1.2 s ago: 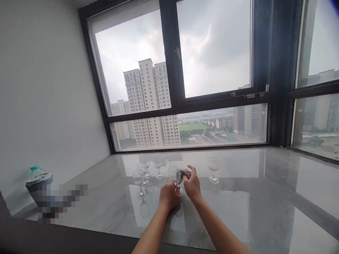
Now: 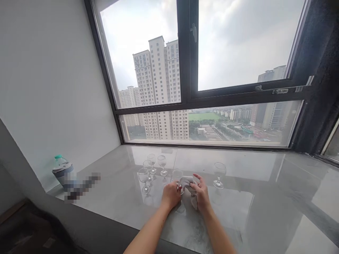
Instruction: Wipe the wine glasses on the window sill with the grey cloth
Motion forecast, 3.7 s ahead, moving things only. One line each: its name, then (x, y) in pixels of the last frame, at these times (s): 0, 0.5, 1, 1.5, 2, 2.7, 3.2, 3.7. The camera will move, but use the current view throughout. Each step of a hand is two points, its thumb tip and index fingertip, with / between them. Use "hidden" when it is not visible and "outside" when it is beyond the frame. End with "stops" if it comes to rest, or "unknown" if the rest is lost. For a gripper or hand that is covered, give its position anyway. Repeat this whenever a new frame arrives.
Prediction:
grey cloth: (189, 185) (262, 205) (259, 200) (259, 201) (260, 202) (209, 186) (189, 173) (185, 177)
clear wine glass: (179, 183) (178, 179) (222, 189) (229, 192) stops
clear wine glass: (144, 180) (144, 180) (144, 180) (144, 180) (153, 179) (177, 172) stops
left hand: (179, 187)/(180, 186) (181, 186)/(179, 189) (222, 198)/(217, 199) (168, 187)/(162, 187) (159, 181)/(157, 182) (176, 181)/(177, 180) (181, 183)/(181, 182) (178, 177)/(177, 178)
right hand: (192, 184)/(193, 176) (278, 214)/(274, 199) (277, 212)/(271, 194) (273, 208)/(273, 196) (272, 206)/(276, 196) (214, 195)/(216, 183) (190, 175)/(194, 168) (186, 177)/(189, 166)

